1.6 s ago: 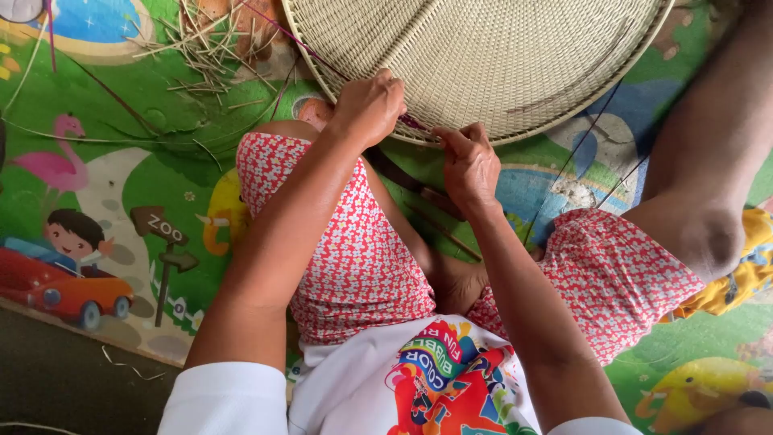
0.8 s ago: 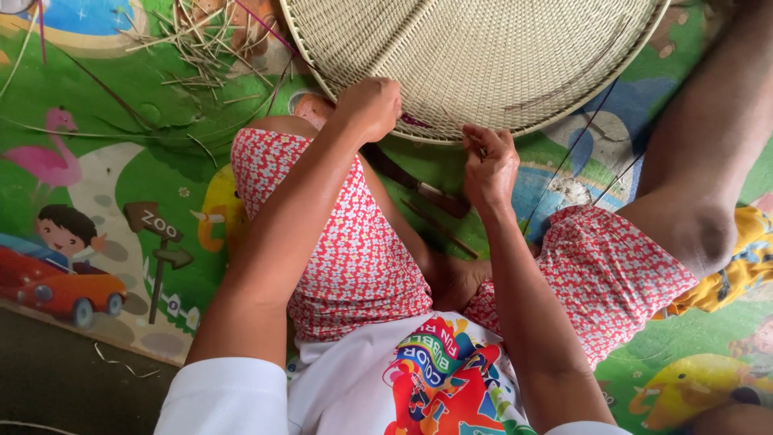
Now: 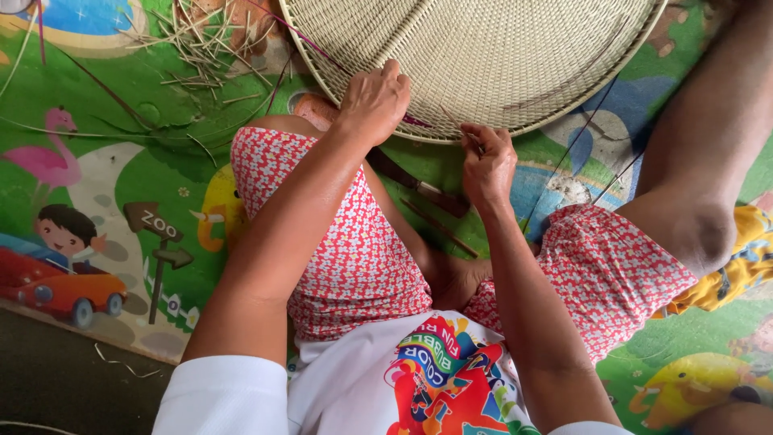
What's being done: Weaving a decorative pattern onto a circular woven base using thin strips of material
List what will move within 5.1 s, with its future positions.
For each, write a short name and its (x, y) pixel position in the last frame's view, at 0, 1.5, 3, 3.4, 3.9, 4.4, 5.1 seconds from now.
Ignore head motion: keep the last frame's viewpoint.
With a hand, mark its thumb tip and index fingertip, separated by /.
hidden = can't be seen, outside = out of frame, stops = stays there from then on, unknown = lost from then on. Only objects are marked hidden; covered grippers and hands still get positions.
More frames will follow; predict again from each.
small pale weaving stick: (454, 122) (437, 108) (463, 106) (473, 122) (449, 138) stops
long thin purple strip: (324, 56) (321, 60) (342, 70) (335, 67) (336, 69) (338, 72) (343, 71)
left hand: (392, 93)/(385, 93) (395, 110)/(391, 100) (436, 127)/(446, 130) (412, 117)/(407, 112) (409, 112)/(405, 116) (422, 119)/(408, 112) (407, 111)/(399, 108)
right hand: (467, 140)/(464, 128) (436, 131)/(435, 131) (458, 131)/(461, 141) (476, 126)/(480, 133) (466, 150)/(476, 153) stops

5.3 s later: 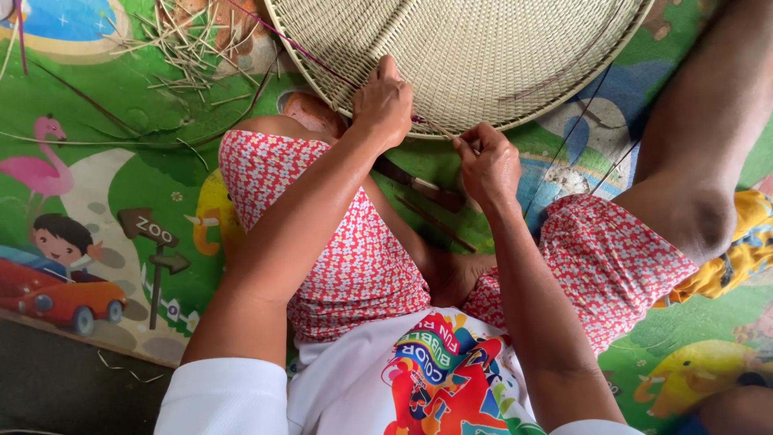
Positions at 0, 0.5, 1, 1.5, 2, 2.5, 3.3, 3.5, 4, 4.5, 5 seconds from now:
long thin purple strip: (330, 70) (329, 70) (329, 71) (329, 70) (330, 70) (330, 71) (331, 72) (333, 73) (334, 73) (328, 78) (321, 90)
left hand: (401, 105)/(392, 104) (392, 103)/(391, 100) (392, 102)/(394, 105) (391, 104)/(387, 105) (398, 101)/(389, 107) (395, 104)/(391, 110) (398, 107)/(396, 108) (399, 107)/(399, 109) (402, 109)/(402, 109) (407, 112)/(403, 117) (396, 107)/(398, 117)

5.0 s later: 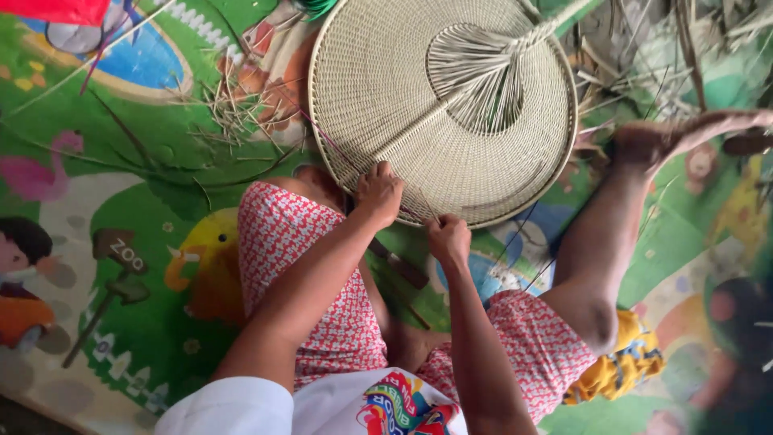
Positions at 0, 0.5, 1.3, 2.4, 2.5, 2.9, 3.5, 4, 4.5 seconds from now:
small pale weaving stick: (430, 209) (457, 214) (595, 230) (468, 210) (459, 208) (497, 226) (498, 227) (460, 209) (464, 208)
long thin purple strip: (343, 155) (398, 195) (464, 226) (493, 236) (486, 234) (502, 243) (554, 255) (549, 262) (554, 266)
left hand: (398, 186)/(395, 194) (416, 261)/(407, 227) (401, 253)/(403, 222) (401, 244)/(410, 225) (400, 243)/(409, 225) (404, 244)/(410, 226) (405, 243)/(410, 225) (409, 246)/(411, 225) (413, 249)/(411, 224)
right hand: (429, 221)/(432, 224) (451, 231)/(452, 233) (588, 240)/(608, 241) (462, 230)/(470, 236) (448, 218)/(453, 227) (486, 240)/(496, 238) (487, 242)/(497, 239) (448, 223)/(453, 227) (452, 223)/(456, 227)

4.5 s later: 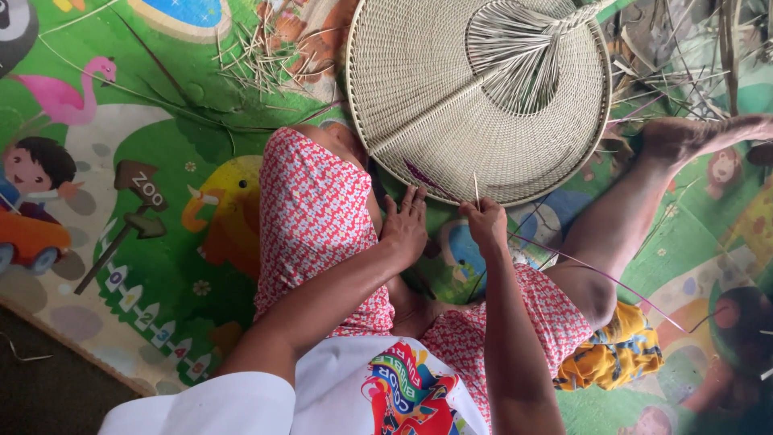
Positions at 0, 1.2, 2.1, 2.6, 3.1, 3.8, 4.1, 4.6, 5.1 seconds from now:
small pale weaving stick: (476, 192) (458, 188) (451, 167) (438, 158) (426, 157) (423, 155) (418, 151) (419, 156) (461, 188)
long thin purple strip: (563, 255) (590, 254) (601, 230) (572, 219) (561, 218) (558, 215) (561, 216) (571, 222) (601, 230)
left hand: (423, 229)/(421, 204) (403, 166)/(402, 163) (408, 167)/(404, 161) (396, 152)/(394, 149) (391, 148)/(383, 149) (395, 150)/(387, 151) (393, 146)/(387, 149) (396, 148)/(390, 153) (409, 156)/(392, 143)
right hand: (463, 206)/(466, 211) (457, 202)/(460, 202) (438, 172)/(429, 166) (418, 169)/(417, 176) (422, 174)/(420, 179) (417, 173)/(420, 177) (414, 172)/(418, 173) (418, 174)/(419, 175) (455, 197)/(464, 204)

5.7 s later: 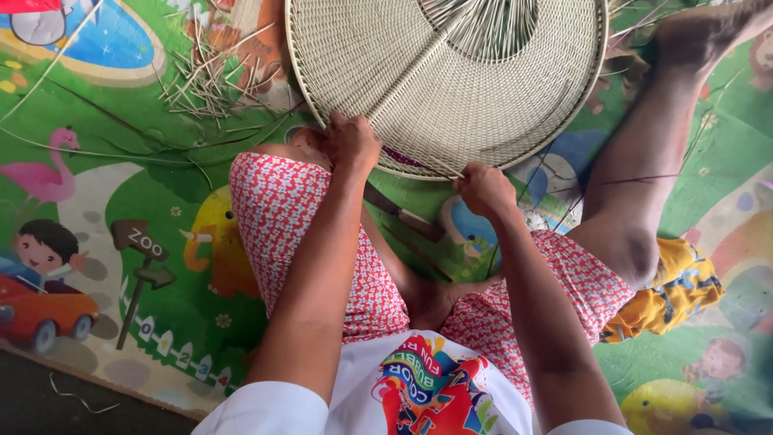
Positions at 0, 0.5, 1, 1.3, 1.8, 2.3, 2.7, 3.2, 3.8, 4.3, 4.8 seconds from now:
round woven fan: (447, 52) (447, 52) (447, 52) (447, 52) (454, 39) (429, 47) (458, 29) stops
curved knife with wooden handle: (400, 213) (400, 213) (400, 213) (400, 213) (400, 213) (400, 213) (400, 213) (392, 208) (403, 223) (470, 86) (438, 62)
small pale weaving stick: (446, 168) (462, 170) (466, 169) (468, 167) (570, 131) (503, 161) (478, 171) hidden hidden hidden hidden
long thin purple strip: (598, 184) (605, 195) (604, 197) (606, 193) (618, 181) (600, 192) (552, 204) (552, 204) (552, 204) (484, 214) (483, 207)
left hand: (380, 140)/(363, 133) (370, 131)/(369, 135) (369, 131)/(370, 135) (369, 129)/(370, 135) (331, 103)/(321, 105) (292, 75)/(285, 77) (289, 58)/(283, 52) (295, 65)/(292, 58) (284, 68)/(281, 62) (409, 186)/(411, 187) (409, 173)/(410, 178)
right hand: (460, 183)/(462, 180) (457, 190)/(462, 189) (462, 191)/(465, 189) (461, 187)/(467, 187) (540, 143)/(540, 147) (473, 179)/(477, 192) (483, 181)/(491, 186) (391, 221)/(390, 214) (389, 226)/(389, 214) (435, 101)/(411, 97) (376, 101)/(404, 91)

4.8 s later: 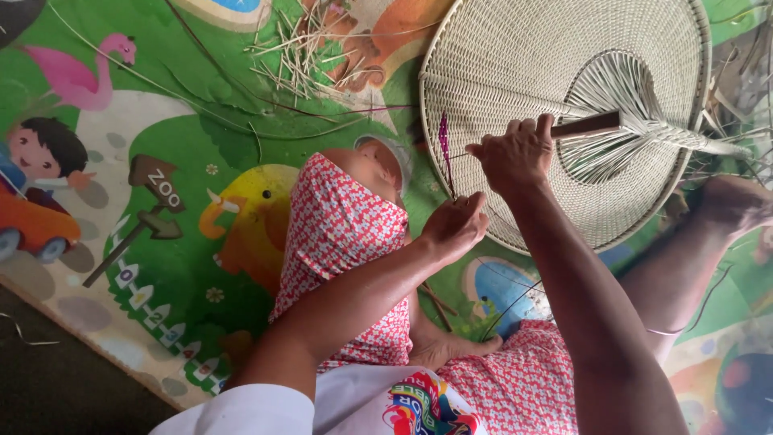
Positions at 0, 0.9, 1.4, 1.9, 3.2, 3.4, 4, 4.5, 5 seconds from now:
curved knife with wooden handle: (537, 135) (537, 140) (535, 141) (534, 145) (499, 293) stops
long thin purple strip: (537, 286) (639, 332) (644, 326) (624, 259) (502, 304) (477, 314) (344, 276) (484, 298) (477, 302)
left hand: (466, 219)/(463, 224) (474, 219)/(471, 223) (471, 222)/(468, 225) (451, 194)/(441, 215) (431, 284)/(428, 296) (449, 307)/(449, 320) (146, 354)/(207, 316) (439, 271)/(440, 261) (421, 288)/(414, 299)
right hand: (474, 145)/(498, 147) (471, 147)/(499, 153) (471, 147)/(500, 156) (469, 150)/(500, 153) (466, 297)/(482, 275) (466, 330)/(454, 301) (576, 240)/(564, 236) (444, 278)/(438, 271) (464, 278)/(458, 270)

